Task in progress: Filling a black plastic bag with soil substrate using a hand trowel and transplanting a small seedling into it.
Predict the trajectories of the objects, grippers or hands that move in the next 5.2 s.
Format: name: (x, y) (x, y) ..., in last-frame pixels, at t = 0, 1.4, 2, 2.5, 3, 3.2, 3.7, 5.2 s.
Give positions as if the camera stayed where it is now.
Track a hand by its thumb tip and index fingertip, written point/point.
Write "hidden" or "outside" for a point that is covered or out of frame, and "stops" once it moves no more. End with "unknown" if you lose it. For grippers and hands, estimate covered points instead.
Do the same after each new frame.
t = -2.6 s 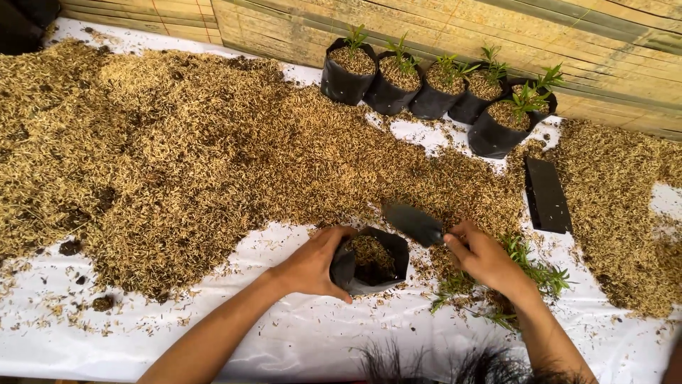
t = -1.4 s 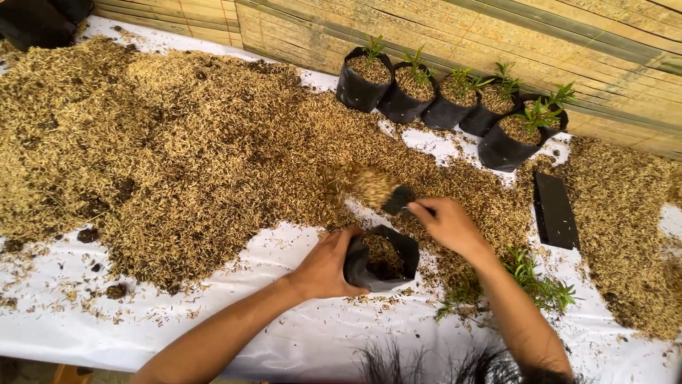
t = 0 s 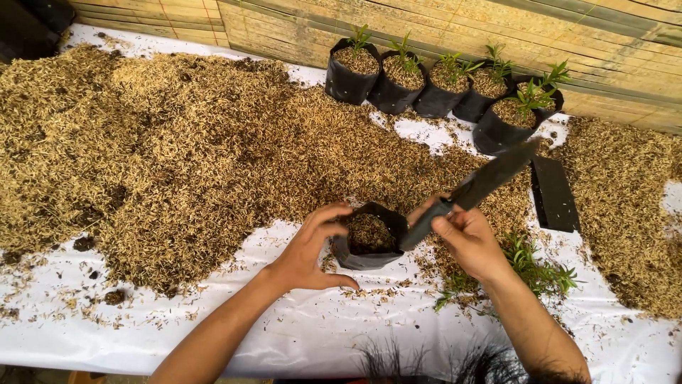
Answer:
black hand trowel: (477, 188) (446, 223) (398, 203) (382, 208) (404, 222) (387, 219) (414, 219) (424, 216)
open black plastic planting bag: (369, 237) (368, 239) (360, 244) (353, 244) (360, 241) (354, 244) (362, 239) (363, 240)
left hand: (359, 289)/(352, 234) (363, 275)/(353, 213) stops
right hand: (432, 217)/(420, 209) (397, 241)/(397, 226) (366, 221)/(365, 212) (349, 234)/(347, 223) (376, 244)/(372, 237) (351, 237)/(350, 227) (379, 243)/(377, 234) (387, 236)/(381, 227)

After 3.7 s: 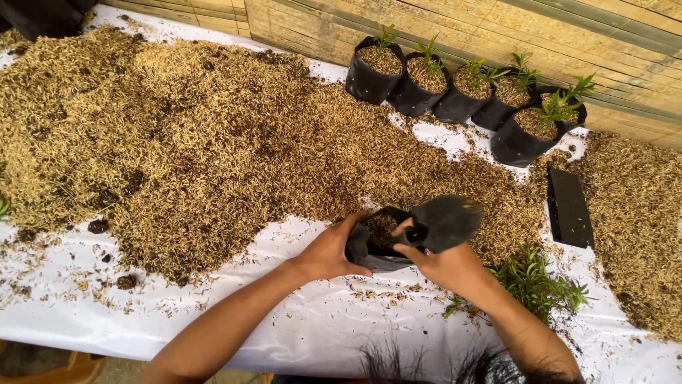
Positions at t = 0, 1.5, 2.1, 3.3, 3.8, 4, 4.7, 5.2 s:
black hand trowel: (435, 226) (446, 223) (432, 225) (428, 227) (456, 204) (462, 238) (371, 185) (411, 185)
open black plastic planting bag: (378, 241) (379, 242) (377, 244) (381, 247) (385, 241) (390, 245) (398, 265) (384, 240)
left hand: (374, 278)/(369, 212) (374, 278)/(369, 215) (377, 278)/(371, 215) (382, 285)/(386, 246) (373, 288)/(359, 200) (380, 283)/(373, 213) (382, 302)/(381, 235) (372, 280)/(363, 212)
right hand: (398, 247)/(396, 237) (406, 240)/(400, 231) (395, 240)/(392, 231) (397, 240)/(391, 235) (466, 243)/(468, 228) (482, 263)/(480, 255) (381, 193)/(381, 184) (436, 209)/(432, 192)

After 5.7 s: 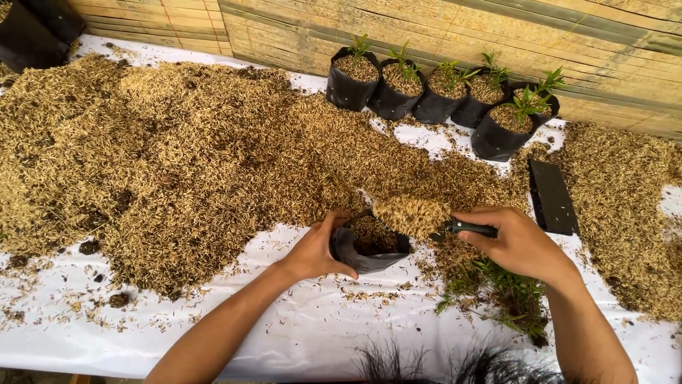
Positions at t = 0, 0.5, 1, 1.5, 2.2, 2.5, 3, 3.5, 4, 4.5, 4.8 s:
black hand trowel: (432, 221) (405, 224) (471, 169) (398, 218) (412, 230) (402, 220) (412, 216) (394, 205) (409, 219) (427, 214) (416, 213)
left hand: (357, 280)/(347, 217) (358, 275)/(346, 212) (361, 268)/(367, 237) (368, 277)/(344, 204) (367, 277)/(357, 216) stops
right hand: (464, 233)/(447, 216) (451, 229)/(423, 218) (454, 211)/(435, 209) (362, 236)/(359, 227) (375, 249)/(374, 240) (366, 239)/(365, 233) (382, 230)/(379, 224) (367, 224)/(364, 220) (379, 245)/(376, 240) (390, 231)/(390, 225) (381, 233)/(377, 226)

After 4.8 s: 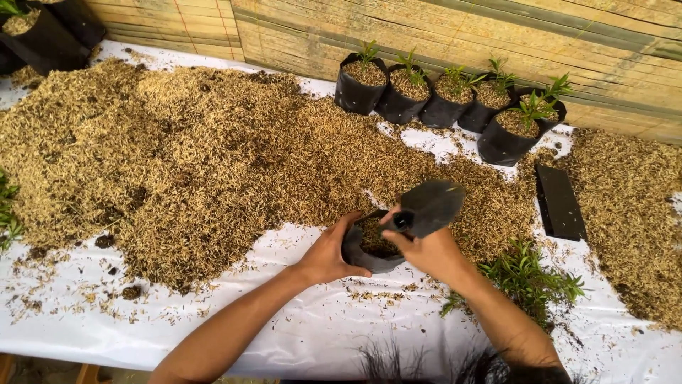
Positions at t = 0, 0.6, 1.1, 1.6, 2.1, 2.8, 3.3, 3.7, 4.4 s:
black hand trowel: (422, 211) (418, 202) (437, 221) (409, 220) (406, 206) (402, 217) (421, 215) (416, 214) (425, 207)
left hand: (372, 279)/(362, 215) (371, 279)/(361, 214) (371, 277)/(361, 213) (373, 279)/(364, 213) (372, 280)/(358, 210) (373, 278)/(361, 210) (376, 279)/(363, 210) (371, 269)/(378, 232) (385, 271)/(355, 202)
right hand: (387, 230)/(384, 223) (383, 222)/(381, 217) (401, 242)/(396, 232) (373, 243)/(372, 234) (376, 221)/(373, 213) (373, 239)/(370, 232) (391, 234)/(390, 229) (379, 235)/(378, 230) (430, 243)/(436, 222)

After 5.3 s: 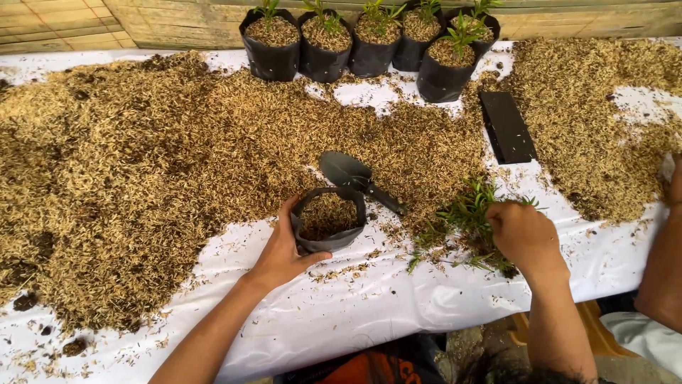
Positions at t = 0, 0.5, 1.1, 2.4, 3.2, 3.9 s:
small green seedling: hidden hidden (527, 175) (459, 175) (318, 207) (325, 206)
left hand: (334, 258)/(300, 195) (335, 257)/(300, 195) (334, 258)/(300, 196) (337, 270)/(300, 198) (316, 228)/(312, 221) (328, 221)/(322, 217)
right hand: (499, 218)/(487, 226) (485, 214)/(490, 217) (520, 223)/(523, 185) (439, 202)/(435, 199) (333, 222)/(332, 210) (378, 213)/(379, 198)

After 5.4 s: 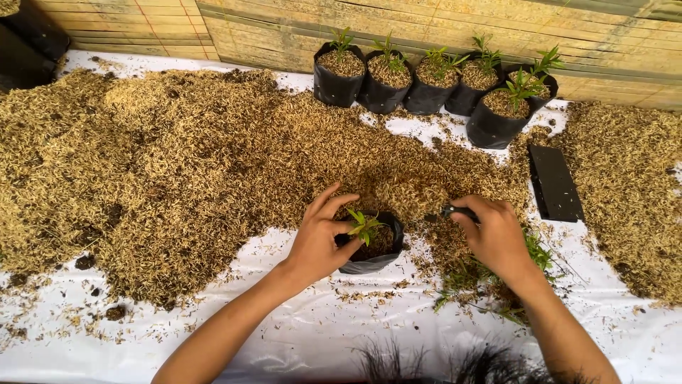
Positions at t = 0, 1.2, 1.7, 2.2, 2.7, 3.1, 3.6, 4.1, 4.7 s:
black hand trowel: (428, 208) (428, 218) (366, 186) (426, 214) (435, 204) (398, 215) (388, 214) stops
right hand: (456, 217)/(449, 210) (451, 233)/(451, 224) (380, 194)/(374, 185) (464, 225)/(457, 201) (464, 220)/(463, 207) (424, 229)/(414, 217) (450, 266)/(440, 263) (376, 265)/(375, 260) (380, 240)/(375, 238)

